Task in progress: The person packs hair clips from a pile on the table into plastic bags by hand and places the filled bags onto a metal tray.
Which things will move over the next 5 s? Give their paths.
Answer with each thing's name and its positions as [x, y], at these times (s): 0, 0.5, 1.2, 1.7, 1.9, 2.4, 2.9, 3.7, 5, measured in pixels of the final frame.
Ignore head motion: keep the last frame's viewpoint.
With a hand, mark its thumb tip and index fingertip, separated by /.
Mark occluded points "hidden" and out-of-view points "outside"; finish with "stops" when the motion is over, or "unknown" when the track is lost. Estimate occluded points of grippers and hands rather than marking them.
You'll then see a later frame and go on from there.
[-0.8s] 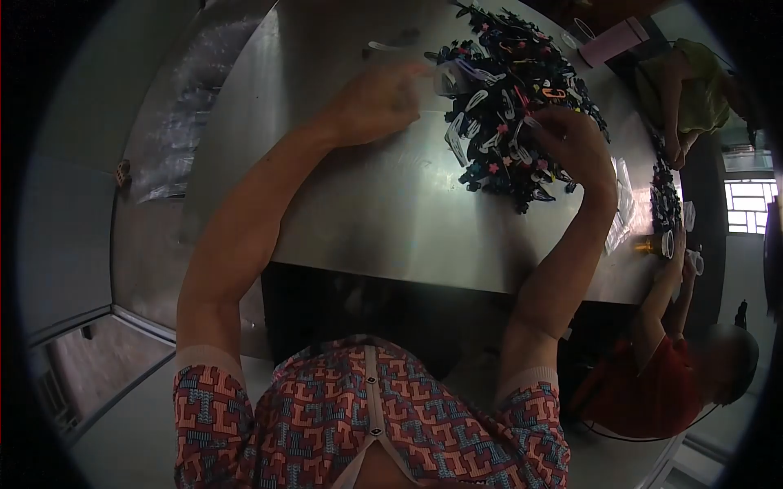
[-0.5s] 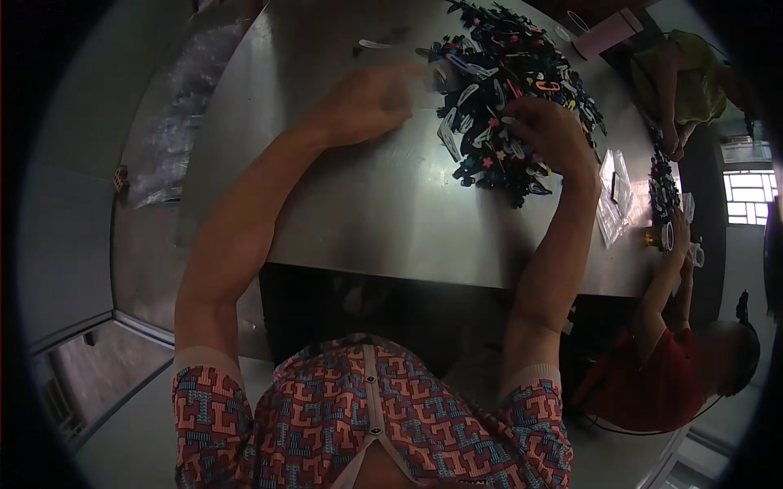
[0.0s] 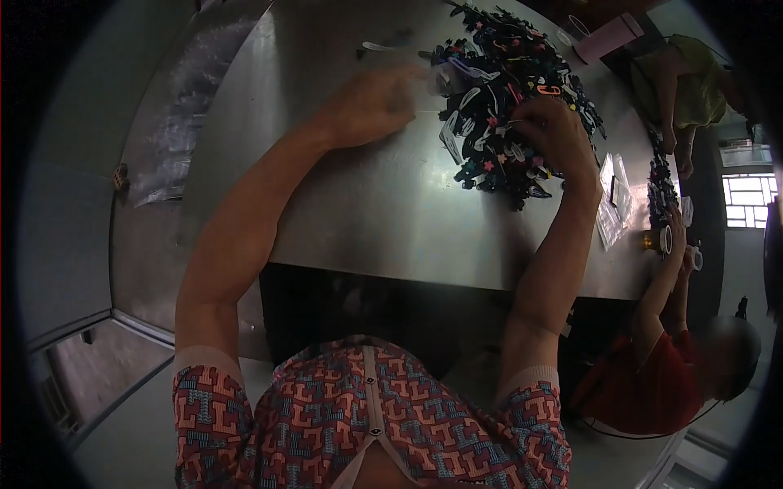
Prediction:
clear plastic bag: [433, 79] [433, 82] [434, 101] [430, 104] [430, 97] [428, 79] [428, 82] [431, 86] [422, 75]
white hair clip: [513, 125] [512, 132] [441, 113] [426, 114] hidden hidden hidden hidden hidden
white snap hair clip: [451, 142] [451, 142] [451, 142] [451, 142] [451, 142] [448, 138] [455, 134] [487, 100] hidden
left hand: [406, 114]/[426, 79] [405, 114]/[424, 79] [421, 126]/[435, 85] [425, 130]/[435, 90] [420, 122]/[428, 84] [413, 107]/[421, 70] [416, 110]/[425, 74] [416, 116]/[426, 80] [423, 111]/[431, 75]
right hand: [521, 126]/[519, 116] [523, 132]/[525, 127] [458, 108]/[461, 100] [441, 116]/[454, 99] [454, 106]/[463, 96] [460, 140]/[460, 126] [472, 131]/[470, 120] [489, 102]/[492, 95] [458, 113]/[459, 99]

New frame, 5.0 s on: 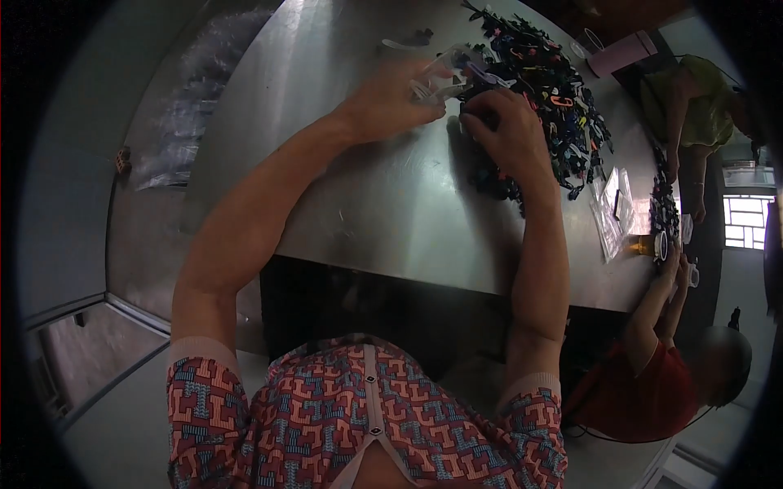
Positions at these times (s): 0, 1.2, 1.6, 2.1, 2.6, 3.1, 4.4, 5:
clear plastic bag: [443, 77] [449, 85] [448, 103] [450, 92] [442, 49] [186, 69] hidden hidden
dark hair clip: [466, 114] [483, 144] [468, 100] hidden hidden hidden hidden hidden
left hand: [441, 112]/[451, 78] [440, 117]/[451, 83] [442, 129]/[454, 90] [459, 136]/[462, 95] [429, 58]/[429, 54] [180, 63]/[178, 59] [220, 24]/[214, 1] [419, 78]/[422, 55]
right hand: [475, 118]/[476, 104] [482, 149]/[480, 135] [480, 100]/[486, 82] [467, 106]/[466, 86] [478, 90]/[474, 86] [460, 107]/[458, 107] [475, 96]/[474, 91] [616, 174]/[619, 180]

